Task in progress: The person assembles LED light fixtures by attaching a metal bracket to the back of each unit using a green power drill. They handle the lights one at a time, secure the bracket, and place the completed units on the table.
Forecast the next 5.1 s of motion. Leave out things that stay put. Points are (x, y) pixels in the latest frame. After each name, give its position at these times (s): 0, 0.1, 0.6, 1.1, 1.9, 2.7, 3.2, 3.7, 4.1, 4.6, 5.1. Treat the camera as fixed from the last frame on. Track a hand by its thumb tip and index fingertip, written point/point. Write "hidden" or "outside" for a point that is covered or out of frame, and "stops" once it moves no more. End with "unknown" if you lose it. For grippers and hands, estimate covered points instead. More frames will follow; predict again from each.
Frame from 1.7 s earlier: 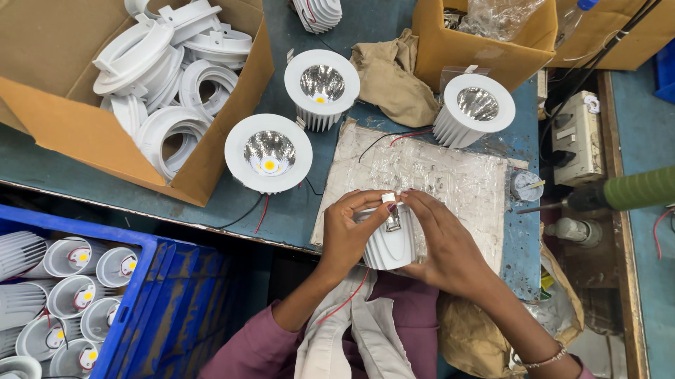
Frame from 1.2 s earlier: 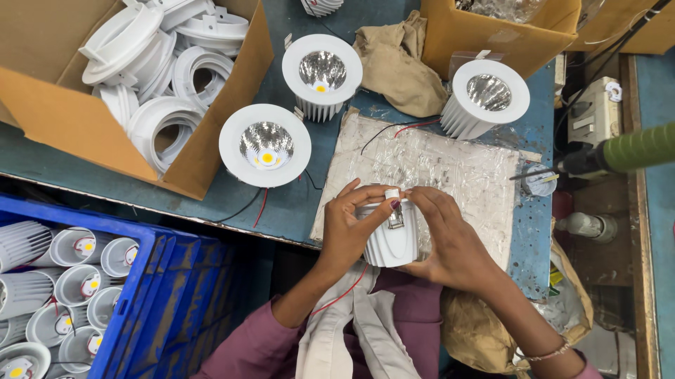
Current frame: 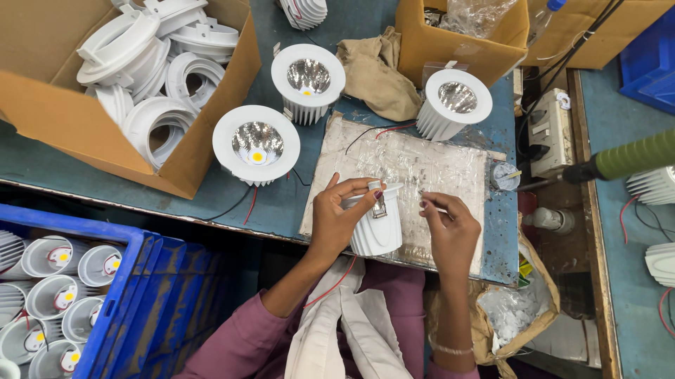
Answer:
white ribbed LED light fixture: (376, 224) (376, 224) (368, 229) (366, 229) (366, 230) (373, 227) (368, 230) (368, 231) (367, 231) stops
right hand: (427, 203)/(426, 195) (415, 214)/(417, 203) (380, 210)/(384, 206) (382, 209)/(384, 200) (382, 220)/(379, 206) (412, 216)/(412, 203) (382, 211)/(381, 202) (381, 209)/(380, 201) (382, 208)/(384, 201) (380, 210)/(380, 200) (373, 229)/(373, 203)

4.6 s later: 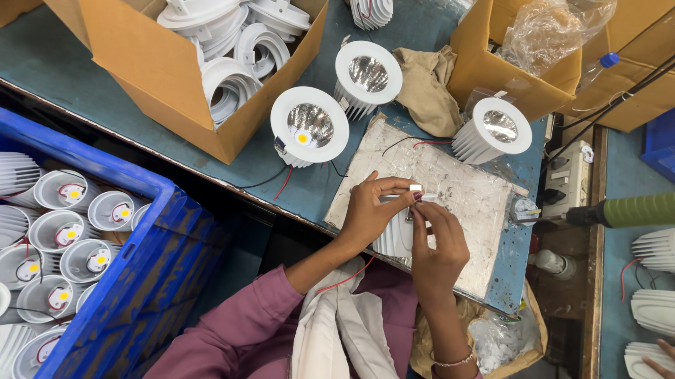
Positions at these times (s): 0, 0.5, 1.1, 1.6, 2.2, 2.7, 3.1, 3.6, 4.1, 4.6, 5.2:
green power drill: (629, 212) (629, 212) (629, 212) (629, 212) (629, 212) (634, 192) (606, 254) (584, 253) (568, 259) (567, 241) (590, 233)
right hand: (416, 214)/(420, 204) (406, 231)/(414, 205) (415, 213)/(420, 204) (413, 212)/(418, 204) (426, 224)/(428, 209) outside/(674, 225) outside/(658, 248) outside/(615, 228) (646, 358)/(582, 221) (654, 319)/(561, 209) (654, 286)/(560, 188)

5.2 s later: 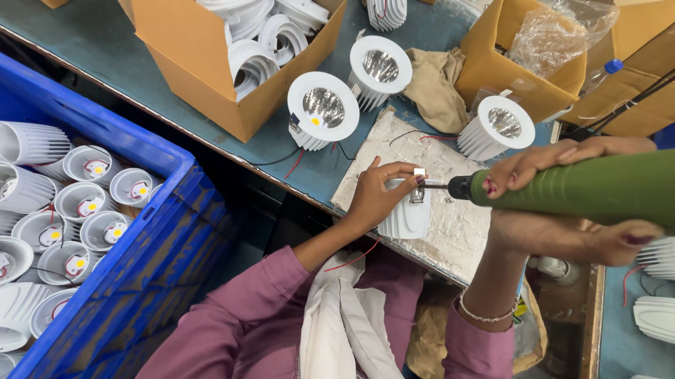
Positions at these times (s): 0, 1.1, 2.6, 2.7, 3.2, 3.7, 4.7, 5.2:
white ribbed LED light fixture: (405, 214) (413, 213) (416, 203) stops
green power drill: (580, 189) (585, 189) (518, 176) (519, 174) (593, 167) (617, 165) (596, 164) (591, 162)
left hand: (418, 181)/(419, 177) (415, 244)/(418, 176) (418, 229)/(417, 169) (418, 231)/(416, 170) (421, 242)/(419, 171) (417, 240)/(415, 170) stops
right hand: (648, 260)/(559, 169) (662, 256)/(572, 171) (587, 209)/(536, 185) (600, 210)/(536, 180) (670, 218)/(592, 125) outside/(596, 148) outside/(578, 152) outside/(572, 152)

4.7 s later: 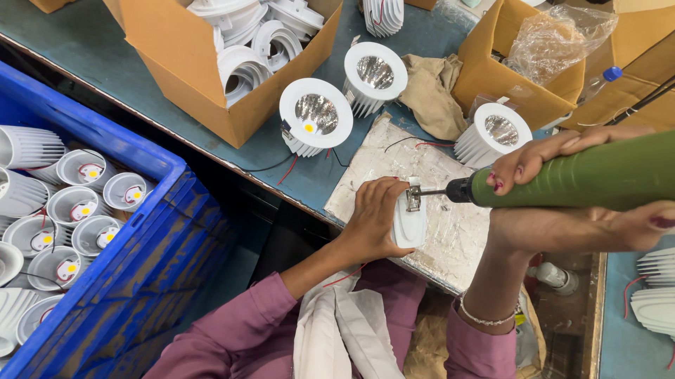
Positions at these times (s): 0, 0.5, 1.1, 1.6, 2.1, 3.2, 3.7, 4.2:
green power drill: (580, 179) (572, 170) (559, 165) (534, 161) (525, 164) (563, 157) (625, 201) outside
right hand: outside/(563, 165) (669, 249)/(558, 165) (663, 237)/(551, 162) (649, 266)/(553, 187) (663, 253)/(559, 187) outside/(573, 149) outside/(658, 173) (495, 214)/(577, 214)

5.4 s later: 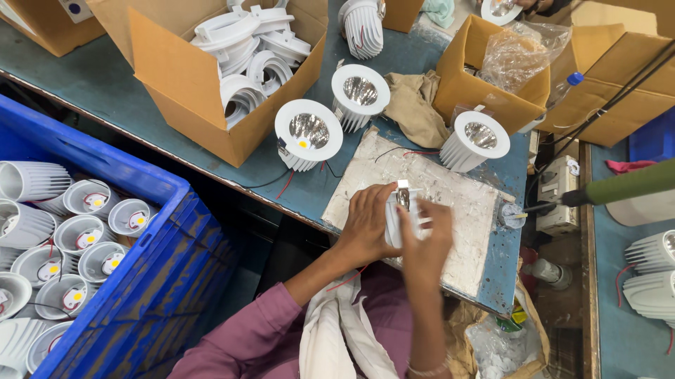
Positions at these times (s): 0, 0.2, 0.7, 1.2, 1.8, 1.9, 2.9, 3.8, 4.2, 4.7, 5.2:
green power drill: (622, 186) (622, 186) (574, 185) (559, 134) (561, 143) (556, 143) (544, 126) (542, 103) (534, 92) (535, 104) (529, 107)
right hand: (404, 213)/(423, 203) (623, 217)/outside outside/(628, 163) (657, 206)/(579, 164) (651, 233)/(553, 179) (643, 238)/(546, 184) (613, 244)/(517, 176) (619, 209)/(516, 164) (603, 203)/(518, 158) (611, 218)/(516, 166) (610, 224)/(511, 165)

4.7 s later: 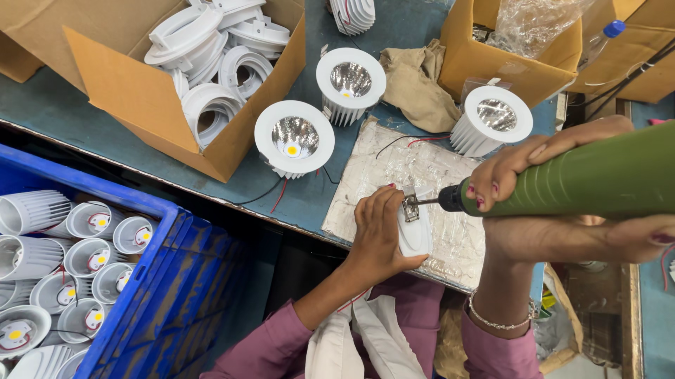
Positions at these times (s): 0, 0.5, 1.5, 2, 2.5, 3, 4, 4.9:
green power drill: (575, 183) (572, 180) (559, 188) (653, 143) (568, 164) (574, 167) (555, 191) (631, 177)
right hand: (671, 264)/(540, 177) (667, 263)/(533, 175) (655, 237)/(549, 171) outside/(542, 147) (673, 215)/(548, 149) outside/(551, 160) (557, 200)/(529, 173) (575, 161)/(581, 154)

